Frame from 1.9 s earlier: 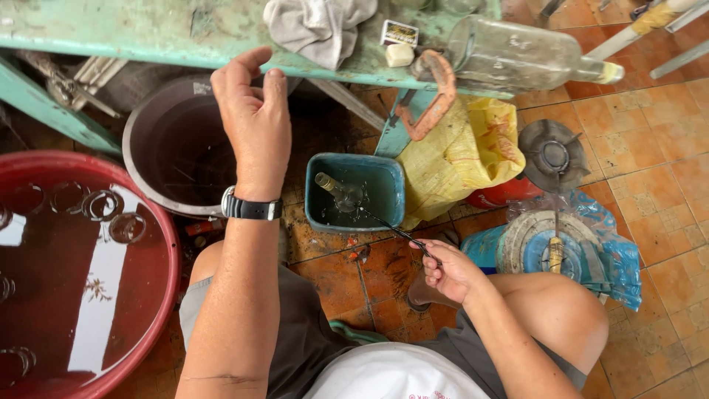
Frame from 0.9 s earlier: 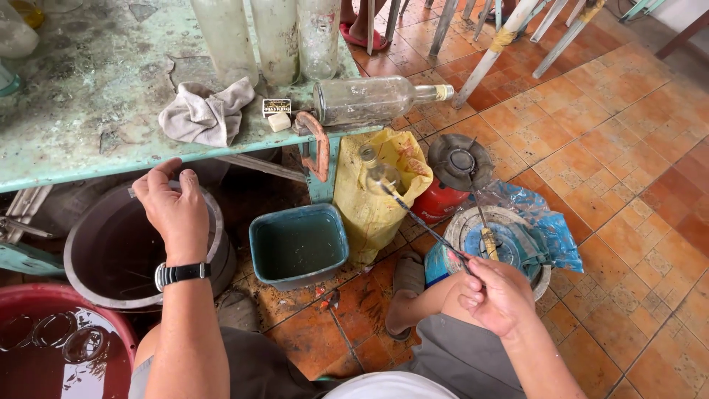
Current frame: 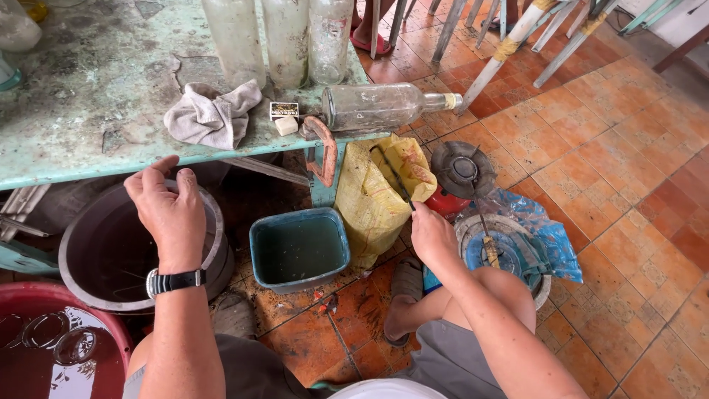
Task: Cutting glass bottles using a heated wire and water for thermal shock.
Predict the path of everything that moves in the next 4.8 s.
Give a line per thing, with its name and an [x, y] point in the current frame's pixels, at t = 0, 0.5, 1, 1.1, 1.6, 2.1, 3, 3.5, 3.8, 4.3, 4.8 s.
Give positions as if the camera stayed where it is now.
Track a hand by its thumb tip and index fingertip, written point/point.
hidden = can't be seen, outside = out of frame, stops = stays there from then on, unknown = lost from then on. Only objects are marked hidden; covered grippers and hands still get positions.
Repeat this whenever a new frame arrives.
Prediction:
black twisted wire hook: [395, 177] [431, 192] [364, 193] [315, 167] [141, 87] [135, 107] stops
grey cloth rag: [212, 115] [212, 115] [212, 115] [212, 115] [212, 115] [194, 105] [192, 211] [260, 172] [250, 187] [190, 110] [214, 115]
left hand: [184, 173]/[176, 161] [182, 177]/[176, 166] [161, 174]/[155, 162] [155, 175]/[150, 161] [129, 170]/[118, 159] [132, 177]/[121, 164] [148, 180]/[171, 182] [236, 182]/[222, 169] [199, 177]/[211, 156] [158, 174]/[174, 157] [283, 214]/[283, 208]
right hand: [415, 211]/[414, 203] [466, 237]/[455, 228] [433, 238]/[414, 225] [378, 212]/[361, 198] [151, 118]/[163, 109] [178, 123]/[185, 100] [192, 195]/[203, 160] [257, 158]/[257, 145] [226, 156]/[243, 172] [185, 131]/[196, 111] [314, 260]/[331, 276]

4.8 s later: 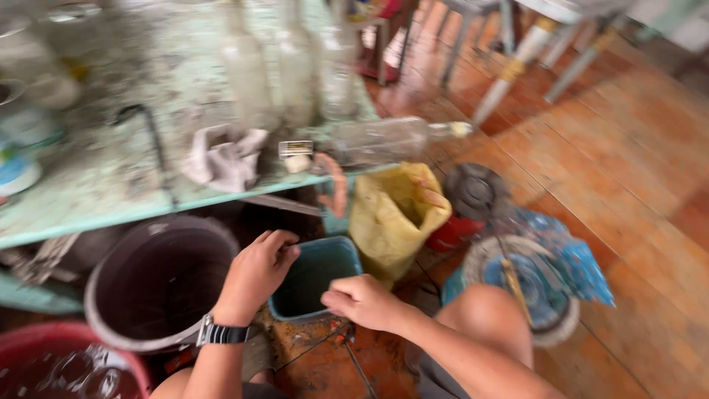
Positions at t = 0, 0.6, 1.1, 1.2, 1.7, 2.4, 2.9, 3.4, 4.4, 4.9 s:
metal ring rod with wooden handle: [503, 253] [503, 253] [503, 253] [503, 253] [503, 253] [504, 250] [499, 248] [497, 245] [476, 206] [416, 222]
left hand: [293, 249]/[293, 242] [373, 308]/[373, 299] [288, 276]/[286, 268] [277, 277]/[274, 273] [283, 281]/[278, 283] [287, 284]/[281, 282] [290, 279]/[286, 277] [300, 278]/[296, 280] [374, 186]/[367, 171] [385, 156]/[376, 117]
right hand: [324, 295]/[342, 311] outside/[286, 364] [370, 320]/[356, 320] [380, 303]/[375, 309] [555, 267]/[556, 270] [518, 278]/[528, 273] [508, 275]/[519, 276] [506, 273]/[516, 278] [494, 246]/[476, 251] [442, 262]/[423, 279]

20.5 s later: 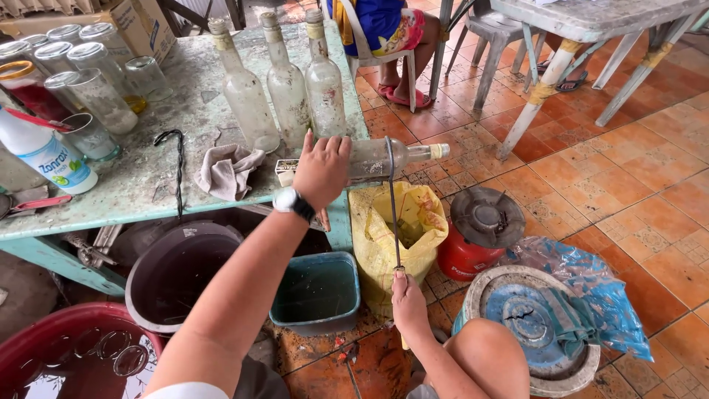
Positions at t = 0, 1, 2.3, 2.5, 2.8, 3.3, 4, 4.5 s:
metal ring rod with wooden handle: [395, 235] [396, 234] [410, 236] [420, 238] [437, 247] [440, 236] stops
clear glass bottle: [368, 158] [368, 158] [371, 159] [374, 157] [375, 158] [295, 255] [318, 286] [291, 255]
left hand: [346, 174]/[349, 139] [339, 168]/[348, 138] [339, 188]/[341, 139] [346, 182]/[348, 139] [357, 178]/[349, 136] [281, 279]/[276, 228] [314, 294]/[316, 273] [287, 270]/[272, 235]
right hand: [401, 272]/[396, 292] [401, 272]/[397, 293] [412, 270]/[398, 290] [420, 270]/[405, 289] [432, 271]/[413, 286] [436, 265]/[418, 278] stops

